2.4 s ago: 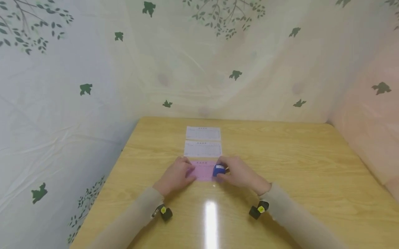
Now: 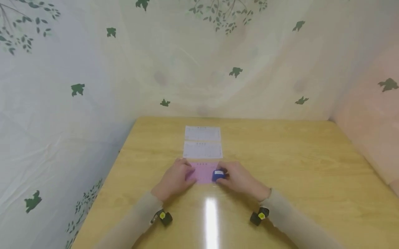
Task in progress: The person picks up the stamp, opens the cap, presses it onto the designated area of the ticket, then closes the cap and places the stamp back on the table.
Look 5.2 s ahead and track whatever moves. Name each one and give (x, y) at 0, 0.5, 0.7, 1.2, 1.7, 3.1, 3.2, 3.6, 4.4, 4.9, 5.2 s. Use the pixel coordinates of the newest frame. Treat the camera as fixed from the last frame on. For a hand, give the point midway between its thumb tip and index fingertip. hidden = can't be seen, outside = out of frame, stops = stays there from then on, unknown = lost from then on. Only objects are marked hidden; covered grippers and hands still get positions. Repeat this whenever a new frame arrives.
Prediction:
blue stamp: (218, 175) (218, 176) (218, 176) (219, 176) (219, 176) (219, 176) (219, 175) (224, 164) (236, 158) (243, 155) (244, 154)
left hand: (196, 175) (197, 174) (197, 174) (197, 174) (197, 175) (197, 175) (197, 175) (197, 175) (213, 174) (235, 181) (245, 184)
right hand: (217, 178) (217, 178) (217, 178) (217, 178) (218, 179) (216, 177) (216, 177) (221, 168) (234, 161) (240, 158) (242, 157)

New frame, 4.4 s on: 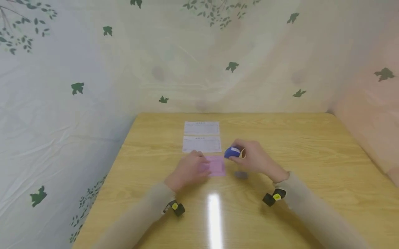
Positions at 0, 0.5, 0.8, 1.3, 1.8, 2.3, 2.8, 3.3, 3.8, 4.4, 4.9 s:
blue stamp: (233, 152) (239, 149) (240, 148) (242, 149) (243, 149) (244, 148) (246, 147) (246, 147) (246, 148) (241, 149) (238, 150)
translucent gray stamp cap: (241, 175) (241, 175) (241, 175) (242, 176) (240, 172) (224, 155) (218, 151) (217, 151) (221, 151) (230, 151) (229, 150)
left hand: (211, 168) (232, 174) (242, 177) (246, 178) (245, 174) (228, 156) (220, 154) (219, 154) (224, 153) (233, 153) (233, 152)
right hand: (231, 155) (236, 152) (238, 151) (240, 151) (241, 151) (242, 150) (244, 148) (245, 148) (244, 149) (240, 150) (236, 151)

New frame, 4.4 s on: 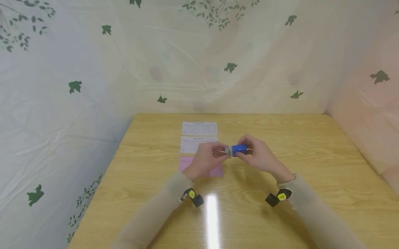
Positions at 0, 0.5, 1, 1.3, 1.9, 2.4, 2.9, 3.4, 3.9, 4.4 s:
blue stamp: (239, 149) (236, 150) (236, 150) (235, 149) (233, 148) (252, 138) (269, 136) (274, 140) (275, 143) (274, 146)
translucent gray stamp cap: (228, 151) (227, 150) (227, 150) (226, 149) (225, 150) (247, 143) (263, 142) (269, 145) (270, 149) (269, 150)
left hand: (231, 153) (231, 152) (232, 152) (231, 151) (226, 149) (208, 148) (201, 145) (199, 147) stops
right hand: (238, 150) (234, 151) (234, 152) (233, 152) (232, 150) (251, 139) (266, 136) (273, 140) (274, 143) (273, 145)

